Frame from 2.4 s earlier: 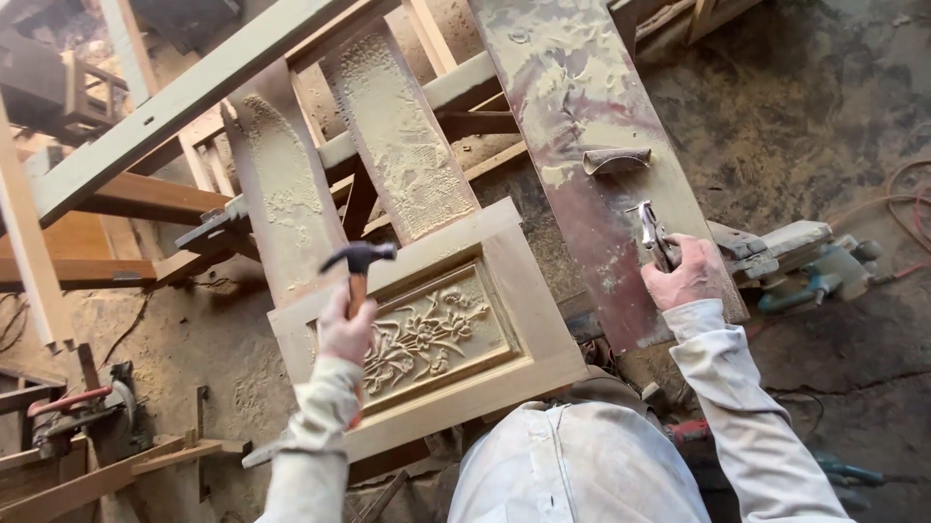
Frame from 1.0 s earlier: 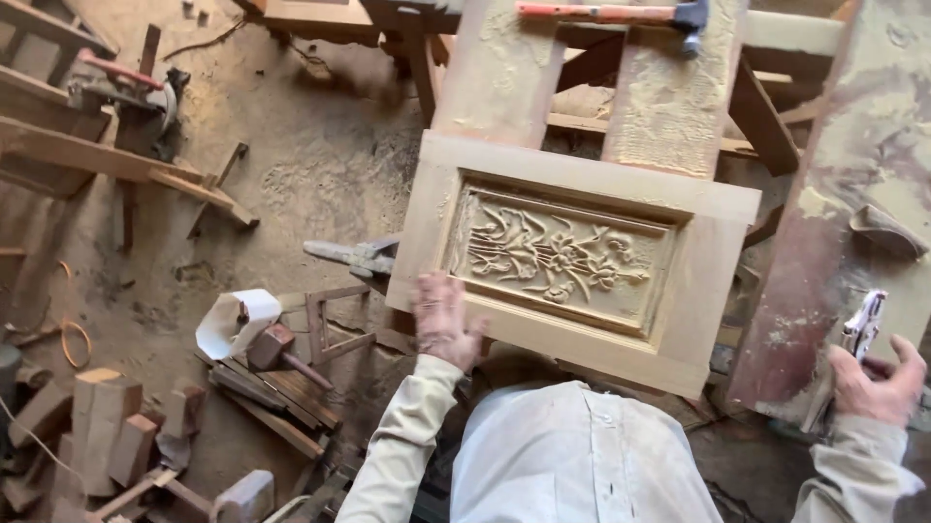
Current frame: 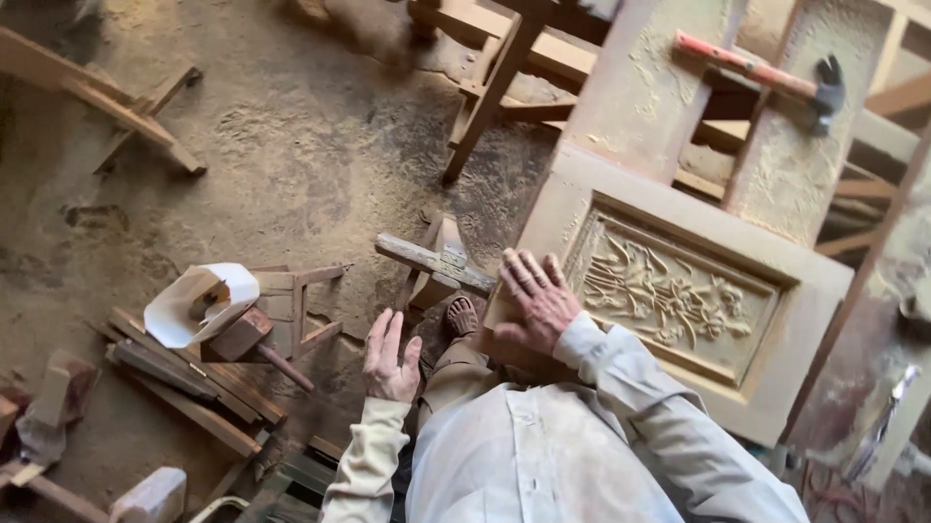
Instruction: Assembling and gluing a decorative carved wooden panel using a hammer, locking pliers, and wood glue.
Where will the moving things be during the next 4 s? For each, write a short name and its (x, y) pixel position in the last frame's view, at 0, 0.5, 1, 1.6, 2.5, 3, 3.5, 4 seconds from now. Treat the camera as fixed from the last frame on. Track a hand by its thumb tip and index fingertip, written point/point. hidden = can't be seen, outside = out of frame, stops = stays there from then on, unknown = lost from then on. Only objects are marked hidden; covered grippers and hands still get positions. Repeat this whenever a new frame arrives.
cut-open white plastic jug: (201, 304) (201, 304) (201, 304) (214, 310) (427, 206) (641, 102) (709, 79) (653, 100)
left hand: (419, 340)/(401, 314) (419, 378)/(403, 366) (311, 362)/(305, 356) (218, 330)/(232, 327) unknown
right hand: (496, 334)/(499, 269) (535, 208)/(555, 149) (528, 206)/(590, 160) (479, 359)/(522, 320) (778, 278)/(827, 274) (780, 278)/(873, 278) (780, 280)/(857, 285) (779, 280)/(846, 287)

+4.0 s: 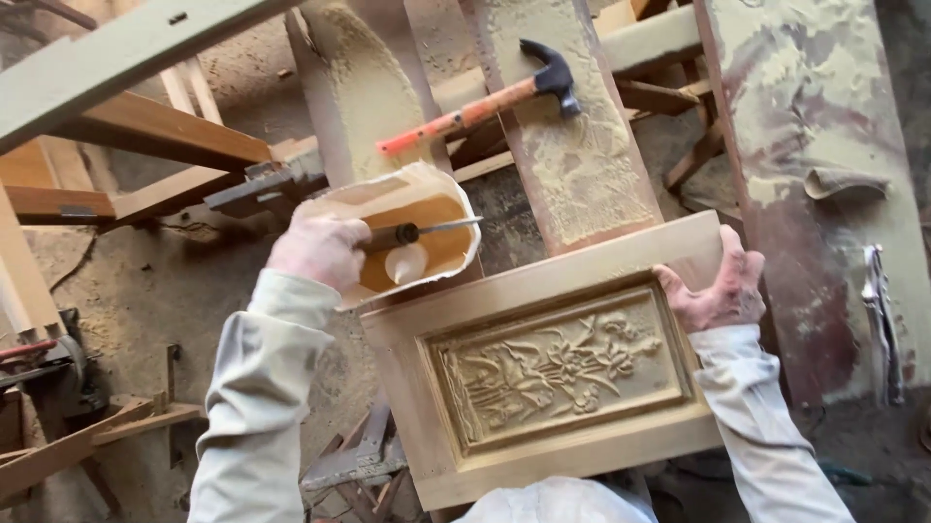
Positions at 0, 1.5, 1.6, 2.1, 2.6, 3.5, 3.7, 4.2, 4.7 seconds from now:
small white glue bottle: (406, 263) (409, 265) (398, 267) (235, 458) outside outside outside outside outside
left hand: (357, 248)/(367, 234) (396, 274)/(424, 257) (382, 289)/(406, 245) (248, 490)/(192, 459) outside outside outside outside outside
right hand: (657, 269)/(728, 227) (662, 278)/(729, 228) (663, 273)/(716, 230) (400, 254)/(397, 263) (422, 212)/(411, 216) (460, 519)/(427, 448) outside/(434, 457) (445, 522)/(415, 449) (463, 509)/(437, 434)

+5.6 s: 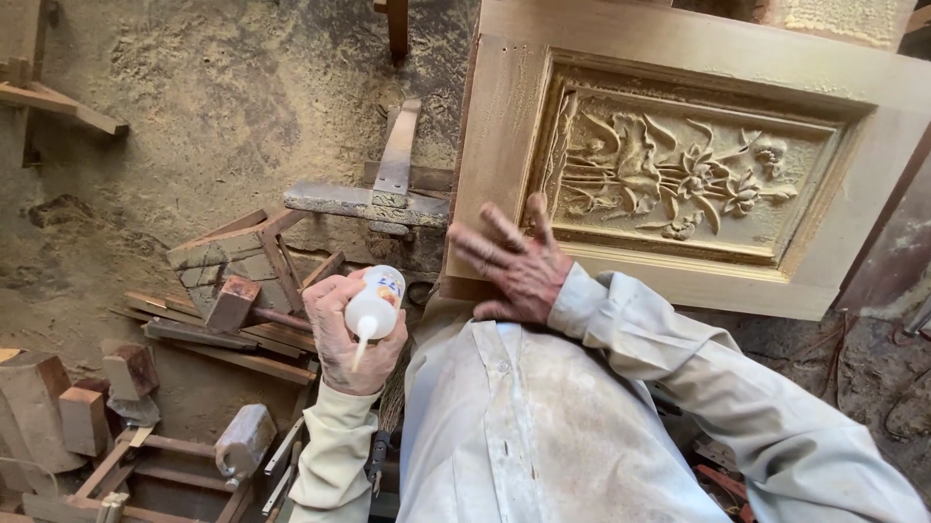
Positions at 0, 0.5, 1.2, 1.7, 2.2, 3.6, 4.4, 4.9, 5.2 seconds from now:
small white glue bottle: (375, 304) (421, 309) (435, 311) (421, 310) (408, 314) (395, 241) (364, 262) (370, 251) (387, 244)
left hand: (403, 305)/(362, 282) (434, 318)/(409, 283) (445, 321)/(424, 286) (432, 318)/(410, 284) (420, 321)/(395, 288) (420, 259)/(380, 225) (391, 273)/(347, 247) (395, 266)/(351, 234) (407, 261)/(367, 231)
right hand: (468, 319)/(446, 245) (506, 319)/(492, 281) (505, 303)/(500, 280) (505, 301)/(499, 279) (504, 301)/(500, 279) outside outside (515, 98)/(518, 54) (478, 166)/(515, 42)

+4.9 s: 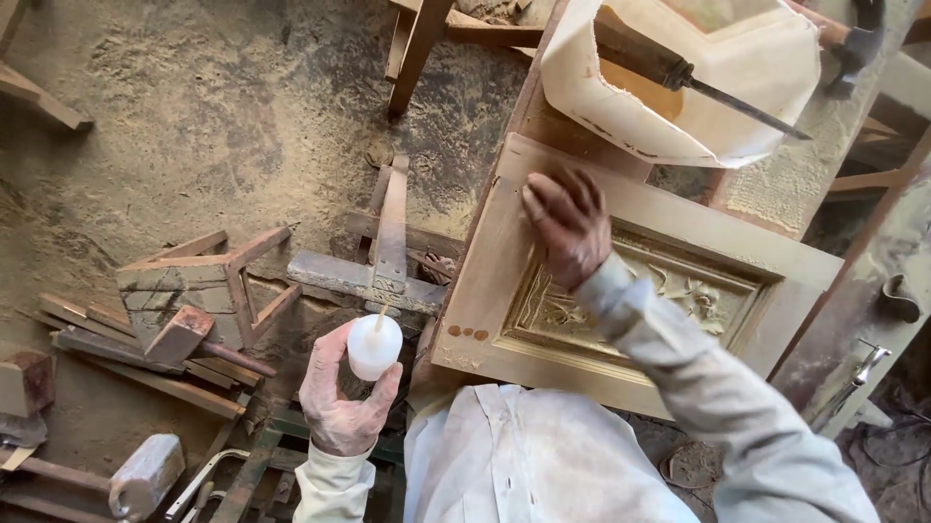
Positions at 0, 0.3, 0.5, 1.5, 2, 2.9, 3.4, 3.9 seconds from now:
small white glue bottle: (374, 346) (392, 342) (402, 341) (415, 343) (425, 340) (472, 274) (481, 267) (471, 265)
left hand: (395, 363)/(358, 327) (408, 362)/(375, 328) (421, 361)/(387, 324) (431, 362)/(399, 324) (441, 359)/(409, 320) (479, 290)/(454, 245) (488, 282)/(468, 236) (477, 279)/(452, 234)
right hand: (516, 223)/(524, 190) (474, 268)/(525, 185) (476, 274)/(514, 178) (494, 272)/(534, 182) (488, 294)/(517, 195) (465, 359)/(472, 268) (464, 353)/(469, 273) (465, 350)/(469, 269)

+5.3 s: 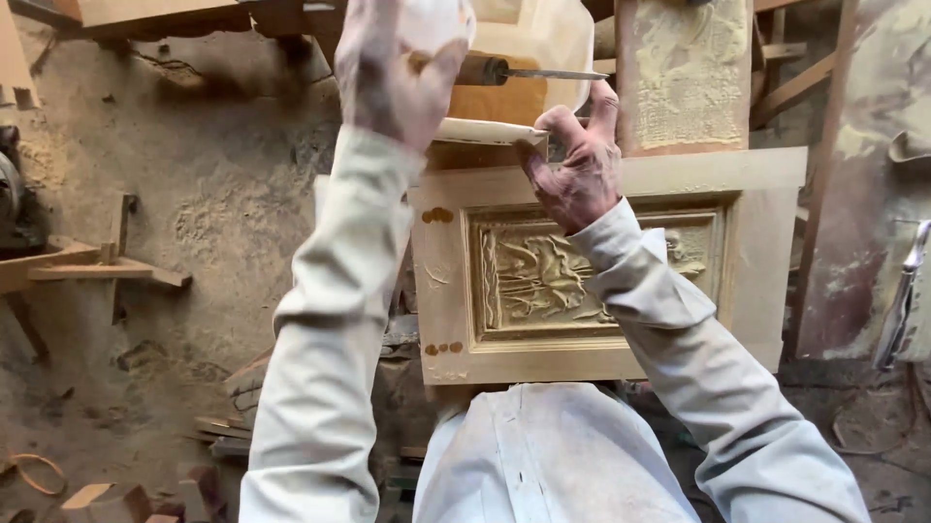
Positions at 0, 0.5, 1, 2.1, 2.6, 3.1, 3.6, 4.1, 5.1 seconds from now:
cut-open white plastic jug: (502, 73) (487, 46) outside outside stops
small white glue bottle: (433, 22) outside outside hidden hidden hidden hidden hidden hidden
carved wooden panel: (596, 273) (596, 273) (596, 273) (573, 259) (607, 277) stops
left hand: (456, 39)/outside (433, 69)/outside (313, 319)/(285, 309) (419, 312)/(405, 290) (624, 416)/(657, 376) (729, 375)/(794, 321) (653, 509)/(718, 479) (667, 409)/(727, 364) (715, 441)/(752, 396)
right hand: (519, 139)/(538, 133) (529, 119)/(552, 119) outside (737, 298)/(753, 288) (647, 427)/(648, 422) (609, 469)/(604, 466) (516, 472)/(515, 470) (597, 451)/(596, 449) (652, 419)/(653, 414)

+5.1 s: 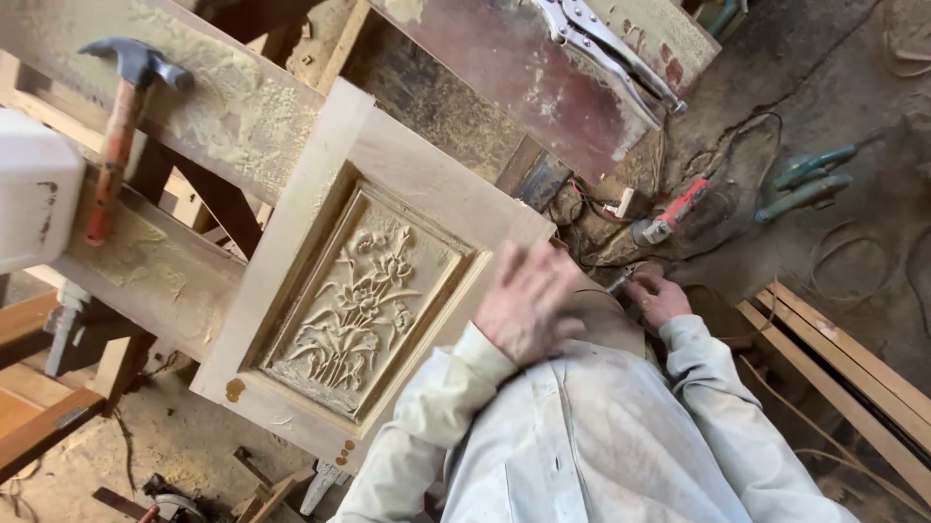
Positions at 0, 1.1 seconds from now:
left hand: (581, 325)/(570, 261) (551, 308)/(510, 228)
right hand: (626, 286)/(632, 276) (588, 406)/(591, 403)

